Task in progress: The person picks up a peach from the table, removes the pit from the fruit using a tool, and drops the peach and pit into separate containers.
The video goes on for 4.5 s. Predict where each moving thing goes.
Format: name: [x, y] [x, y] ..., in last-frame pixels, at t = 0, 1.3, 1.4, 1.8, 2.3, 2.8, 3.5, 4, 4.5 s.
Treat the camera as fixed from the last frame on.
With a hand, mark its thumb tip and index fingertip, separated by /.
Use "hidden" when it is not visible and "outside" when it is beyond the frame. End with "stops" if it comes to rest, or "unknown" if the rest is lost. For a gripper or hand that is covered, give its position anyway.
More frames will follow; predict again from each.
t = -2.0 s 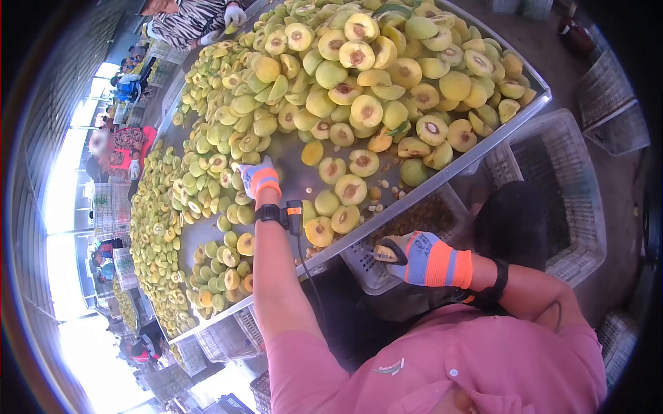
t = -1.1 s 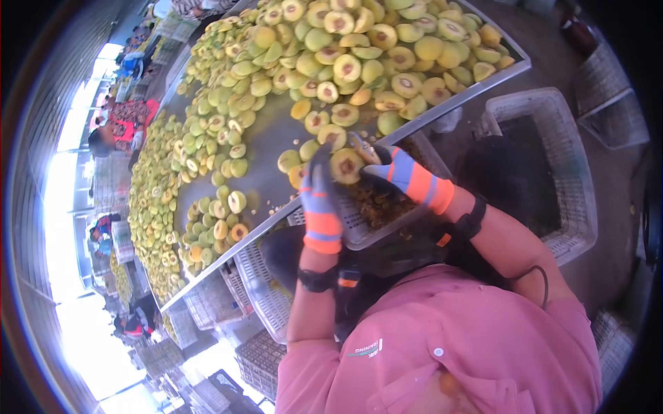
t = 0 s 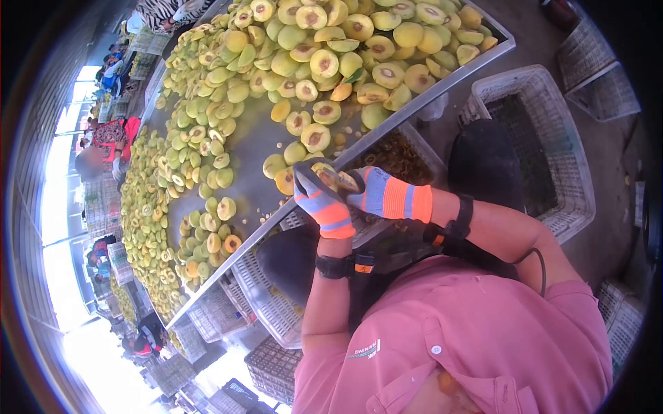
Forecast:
wooden-handled pitting knife: [345, 181] [350, 176] [351, 176] [343, 186] [352, 188] [361, 194] [365, 211] [364, 208] [375, 233]
yellow-green peach half: [324, 177] [334, 168] [334, 169] [327, 186] hidden hidden hidden [351, 198] [352, 224]
left hand: [304, 166]/[310, 157] [321, 165]/[323, 150] [319, 166]/[323, 150] [318, 168]/[318, 160] [319, 167]/[329, 163] [343, 183]/[341, 169] [346, 191]/[349, 179] [349, 189]/[351, 183] [363, 214]/[365, 205]
right hand: [346, 200]/[341, 193] [346, 195]/[349, 193] [348, 195]/[349, 196] [349, 203]/[352, 198] [352, 207]/[343, 198] [363, 216]/[359, 213] [372, 232]/[378, 238] [375, 226]/[385, 227] [386, 243]/[385, 253]

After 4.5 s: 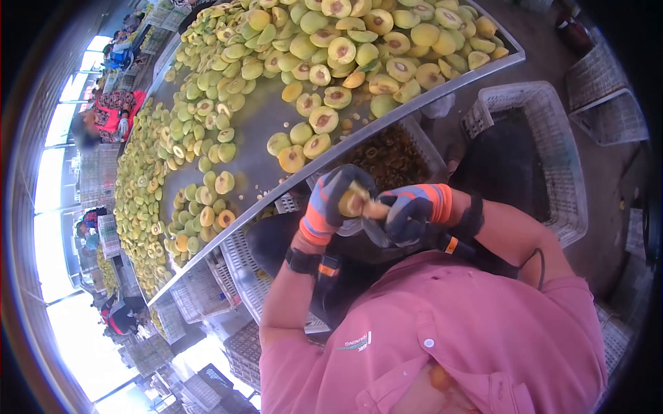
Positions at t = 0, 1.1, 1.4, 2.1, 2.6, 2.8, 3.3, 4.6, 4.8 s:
wooden-handled pitting knife: [375, 210] [368, 158] [368, 162] [371, 154] [375, 150] [371, 158] [367, 168] [364, 174] [367, 175]
pale green peach half: [323, 119] [323, 119] [331, 116] [343, 176] [353, 151] [342, 158] [345, 160] [349, 170] [351, 171]
left hand: [366, 190]/[367, 183] [319, 124]/[297, 117] [336, 117]/[309, 95] [319, 151]/[338, 152] [356, 153]/[347, 136] [343, 149]/[338, 139] [344, 149]/[341, 139] [344, 157]/[342, 144] [346, 153]/[348, 146]
right hand: [385, 221]/[383, 231] [359, 169]/[359, 178] [363, 185]/[356, 184] [361, 169]/[361, 170] [360, 172]/[364, 181] [361, 172]/[360, 168] [364, 183]/[365, 180] [362, 190]/[367, 190] [365, 196]/[371, 200]

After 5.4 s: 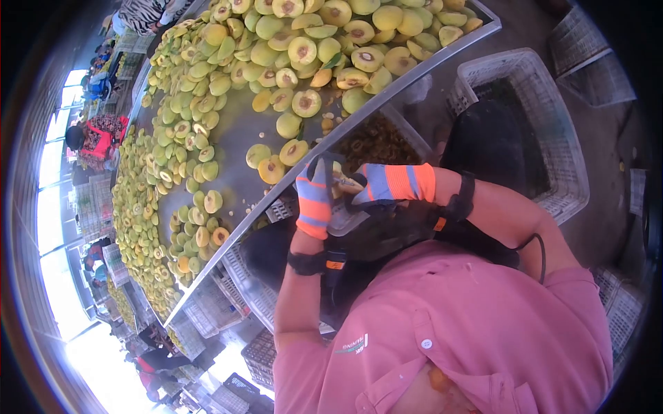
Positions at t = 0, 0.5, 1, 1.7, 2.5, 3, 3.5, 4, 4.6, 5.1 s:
wooden-handled pitting knife: [349, 185] [353, 207] [357, 158] [353, 158] [356, 128] [348, 150] [343, 154] [346, 156] [342, 169] [349, 167]
pale green peach half: [336, 178] [334, 190] [230, 250] hidden hidden hidden hidden hidden hidden hidden
yellow-green peach half: [306, 102] [306, 102] [306, 102] [312, 99] [336, 152] [316, 162] [325, 157] [322, 150] [320, 167] [334, 153]
left hand: [330, 166]/[337, 162] [328, 184]/[332, 171] [239, 238]/[221, 237] [327, 108]/[293, 85] [320, 157]/[303, 133] [292, 153]/[306, 137] [328, 164]/[313, 142] [318, 151]/[312, 132] [317, 167]/[315, 142] [318, 144]/[328, 141]
right hand: [357, 204]/[363, 204] [364, 218]/[363, 230] [343, 171]/[349, 187] [345, 171]/[348, 175] [347, 151]/[345, 142] [348, 165]/[337, 151] [351, 173]/[348, 161] [347, 174]/[347, 167] [347, 187]/[343, 178] [345, 184]/[344, 182]

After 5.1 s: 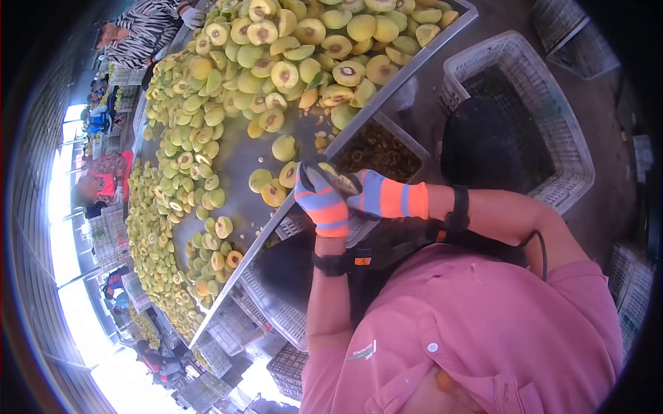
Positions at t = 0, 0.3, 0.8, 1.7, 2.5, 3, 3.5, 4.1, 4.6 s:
wooden-handled pitting knife: [344, 184] [345, 195] [352, 199] [354, 226] [352, 172] [340, 166] [341, 181] [327, 185] [332, 185]
yellow-green peach half: [327, 173] [320, 188] [336, 185] [340, 208] [248, 283] hidden hidden hidden hidden
yellow-green peach half: [290, 174] [290, 174] [290, 174] [290, 174] [290, 174] [290, 174] [289, 168] [300, 189] [306, 182]
left hand: [311, 167]/[320, 162] [318, 180]/[323, 169] [328, 175]/[334, 169] [327, 202]/[338, 189] [238, 282]/[236, 269] [258, 217]/[246, 208] [295, 170]/[262, 162] [312, 186]/[292, 172] [302, 183]/[298, 167]
right hand: [342, 202]/[342, 198] [349, 215]/[353, 211] [361, 214]/[360, 221] [350, 243]/[368, 260] [340, 188]/[342, 196] [328, 172]/[324, 183] [336, 198]/[337, 206] [326, 203]/[326, 198] [332, 203]/[334, 200]

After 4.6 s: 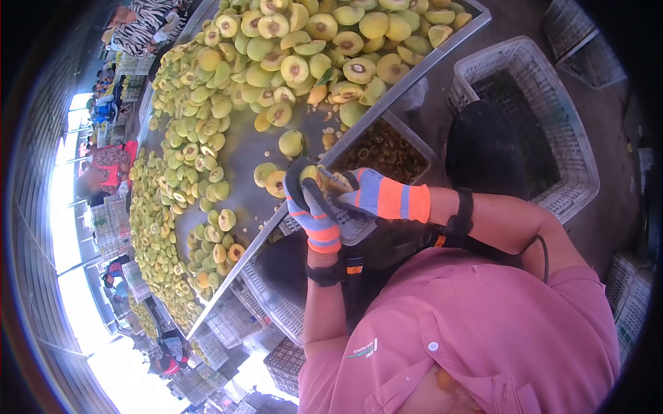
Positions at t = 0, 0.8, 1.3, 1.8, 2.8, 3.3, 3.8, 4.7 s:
wooden-handled pitting knife: [339, 182] [346, 188] [338, 190] [336, 167] [327, 191] [324, 197] [322, 201] [330, 158]
yellow-green peach half: [313, 179] [326, 178] [325, 187] [302, 186] [309, 184] [305, 193] [307, 194] [231, 232]
left hand: [308, 179]/[305, 163] [323, 183]/[324, 166] [308, 177]/[317, 171] [279, 186]/[289, 168] [300, 192]/[294, 175] [304, 199]/[291, 183] [299, 197]/[295, 187] [232, 228]/[217, 227]
right hand: [337, 200]/[340, 198] [352, 202]/[351, 200] [347, 206]/[349, 199] [333, 183]/[326, 170] [329, 209]/[321, 198] [320, 214]/[314, 205] [322, 224]/[323, 221] [328, 179]/[334, 166]

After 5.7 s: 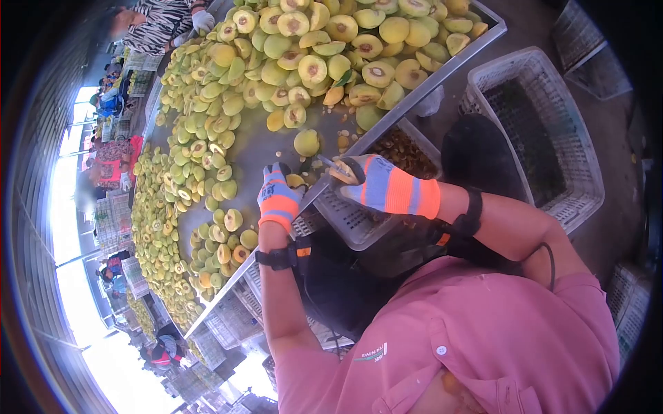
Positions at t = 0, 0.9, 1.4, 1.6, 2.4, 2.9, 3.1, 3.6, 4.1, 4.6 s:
wooden-handled pitting knife: [342, 172] [334, 179] [324, 204] [337, 192] [288, 3] [257, 104] [241, 117] [231, 108] [222, 99] hidden
yellow peach half: [294, 182] [286, 200] [303, 215] [297, 211] [344, 200] [340, 207] [347, 209] [319, 223] [333, 220] [331, 225]
bunch of peach halves: [310, 51] [310, 51] [310, 51] [310, 51] [284, 62] [273, 135] [263, 151] [274, 142] [248, 147] [255, 133]
left hand: [300, 185]/[282, 166] [291, 189]/[276, 176] [291, 198]/[292, 191] [280, 199]/[282, 190] [325, 187]/[332, 177] [327, 200]/[327, 188] [330, 207]/[330, 193] [306, 225]/[300, 213] [326, 220]/[323, 207] [322, 227]/[319, 214]
right hand: [340, 191]/[333, 178] [327, 197]/[326, 189] [325, 226]/[320, 212] [332, 211]/[329, 197] [282, 16]/[292, 0] [264, 116]/[256, 94] [247, 125]/[242, 109] [255, 89]/[255, 83] [224, 111]/[233, 100] [243, 64]/[226, 49]

